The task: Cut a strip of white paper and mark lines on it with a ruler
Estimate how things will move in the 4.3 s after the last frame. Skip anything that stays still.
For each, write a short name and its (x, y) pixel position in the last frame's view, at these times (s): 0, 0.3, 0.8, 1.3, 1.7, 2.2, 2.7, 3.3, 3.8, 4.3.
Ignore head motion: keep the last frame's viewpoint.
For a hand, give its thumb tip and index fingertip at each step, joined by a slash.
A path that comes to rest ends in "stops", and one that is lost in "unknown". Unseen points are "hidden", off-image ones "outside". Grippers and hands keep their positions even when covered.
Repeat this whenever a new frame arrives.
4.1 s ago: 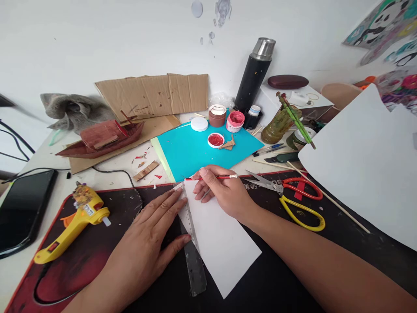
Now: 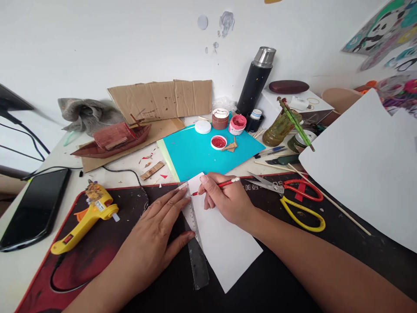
clear plastic ruler: (193, 234) (193, 234) (193, 233) (193, 233) (193, 233) (193, 234) (189, 232) (200, 258) (176, 259) (178, 263)
red pencil: (215, 187) (215, 188) (216, 189) (215, 190) (215, 190) (217, 179) (216, 177) (212, 180) (203, 190) (208, 182)
white paper strip: (221, 234) (221, 234) (221, 234) (221, 234) (221, 234) (221, 234) (217, 236) (209, 240) (192, 240) (197, 246)
left hand: (194, 231)/(193, 198) (193, 232)/(193, 198) (194, 231)/(193, 197) (194, 232)/(193, 197) (194, 232)/(194, 197) (193, 231)/(194, 198) (190, 230)/(186, 199) (216, 271)/(216, 229) (196, 244)/(199, 231) (175, 241)/(186, 234)
right hand: (201, 175)/(200, 195) (200, 176)/(200, 197) (201, 176)/(200, 200) (200, 176)/(201, 201) (201, 175)/(201, 200) (207, 165)/(201, 183) (208, 162)/(201, 180) (204, 166)/(196, 184) (194, 178)/(186, 195) (199, 176)/(191, 182)

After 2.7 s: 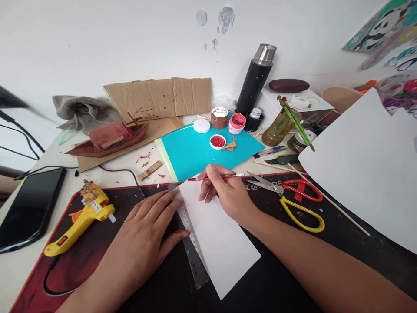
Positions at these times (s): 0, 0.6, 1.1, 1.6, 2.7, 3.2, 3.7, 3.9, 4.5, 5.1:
clear plastic ruler: (187, 233) (198, 260) (174, 261) (176, 265) (188, 255) (194, 246) (198, 238) (200, 235) (201, 231) (202, 231)
red pencil: (214, 177) (211, 181) (202, 191) (207, 182) (210, 178) stops
white paper strip: (216, 237) (208, 241) (190, 241) (196, 247) (195, 242) stops
left hand: (188, 231)/(184, 199) (215, 273)/(215, 230) (194, 246)/(197, 232) (173, 242)/(184, 235) (187, 236)/(195, 217) (188, 229)/(192, 203) (190, 229)/(194, 201) (191, 228)/(192, 198) (194, 232)/(195, 202) (194, 231)/(194, 202)
right hand: (206, 162)/(200, 180) (202, 166)/(194, 184) (192, 178)/(184, 196) (197, 176)/(189, 182) (203, 168)/(192, 175) stops

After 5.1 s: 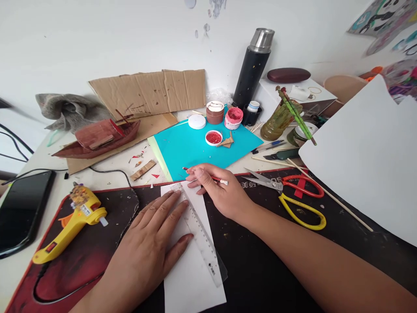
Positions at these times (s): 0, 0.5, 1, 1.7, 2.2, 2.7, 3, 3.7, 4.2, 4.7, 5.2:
right hand: (193, 166)/(186, 176) (195, 166)/(187, 175) (194, 166)/(187, 175) (193, 166)/(187, 176) (193, 167)/(187, 176) (193, 167)/(187, 176) (193, 167)/(187, 177) (190, 173)/(187, 176) (195, 167)/(192, 182) (195, 166)/(194, 185) (194, 167)/(194, 184)

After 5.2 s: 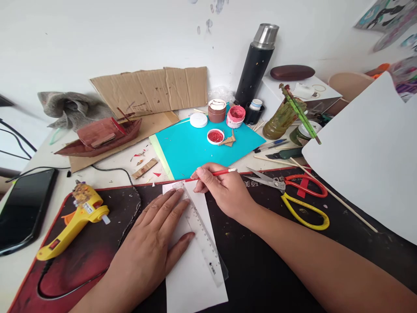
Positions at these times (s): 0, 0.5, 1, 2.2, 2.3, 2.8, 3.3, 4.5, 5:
clear plastic ruler: (198, 231) (198, 232) (198, 231) (198, 231) (198, 231) (198, 231) (198, 231) (215, 245) (204, 259)
red pencil: (210, 175) (209, 176) (208, 176) (212, 181) (213, 182) (213, 183) (218, 171) (209, 176) (210, 173)
white paper strip: (192, 242) (192, 242) (192, 242) (192, 242) (192, 242) (192, 242) (192, 242) (205, 249) (204, 243)
left hand: (191, 231)/(190, 200) (191, 231)/(190, 201) (191, 231)/(191, 201) (191, 231)/(191, 200) (191, 230)/(191, 199) (191, 231)/(191, 199) (191, 230)/(190, 200) (210, 244)/(202, 214) (198, 240)/(199, 217)
right hand: (196, 166)/(196, 183) (195, 167)/(196, 184) (194, 168)/(195, 185) (195, 171)/(200, 194) (194, 172)/(200, 196) (194, 172)/(201, 197) (202, 163)/(201, 180) (195, 168)/(187, 177) (197, 164)/(189, 174)

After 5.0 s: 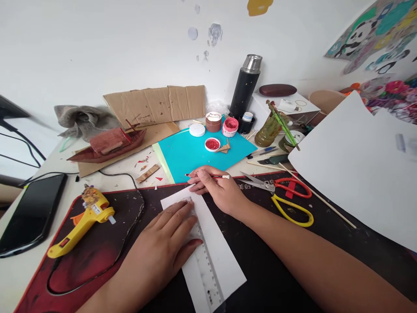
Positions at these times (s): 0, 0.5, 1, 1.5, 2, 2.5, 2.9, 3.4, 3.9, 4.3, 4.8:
clear plastic ruler: (202, 254) (196, 243) (192, 237) (187, 234) (187, 231) (192, 241) stops
red pencil: (207, 176) (214, 170) (216, 167) (220, 164) (219, 165) (218, 166) stops
left hand: (197, 237)/(198, 217) (191, 229)/(193, 206) (189, 222)/(194, 200) (185, 217)/(193, 194) (184, 214)/(193, 192) (189, 224)/(190, 202) stops
right hand: (197, 167)/(188, 178) (205, 160)/(196, 172) (210, 155)/(199, 168) (214, 150)/(205, 169) (212, 152)/(204, 171) (211, 152)/(204, 171) (210, 153)/(203, 172) stops

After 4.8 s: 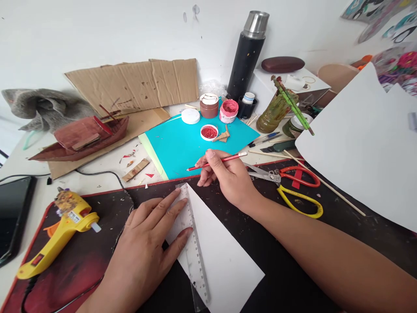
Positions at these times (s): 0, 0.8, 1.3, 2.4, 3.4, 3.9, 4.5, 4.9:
red pencil: (217, 162) (217, 163) (217, 166) (217, 191) (214, 194) (217, 196) (220, 202) (220, 203)
right hand: (206, 146)/(198, 168) (203, 149)/(198, 170) (206, 153)/(199, 170) (202, 185)/(196, 193) (199, 187)/(197, 197) (201, 189)/(201, 203) (202, 191)/(201, 210) (202, 193)/(201, 212)

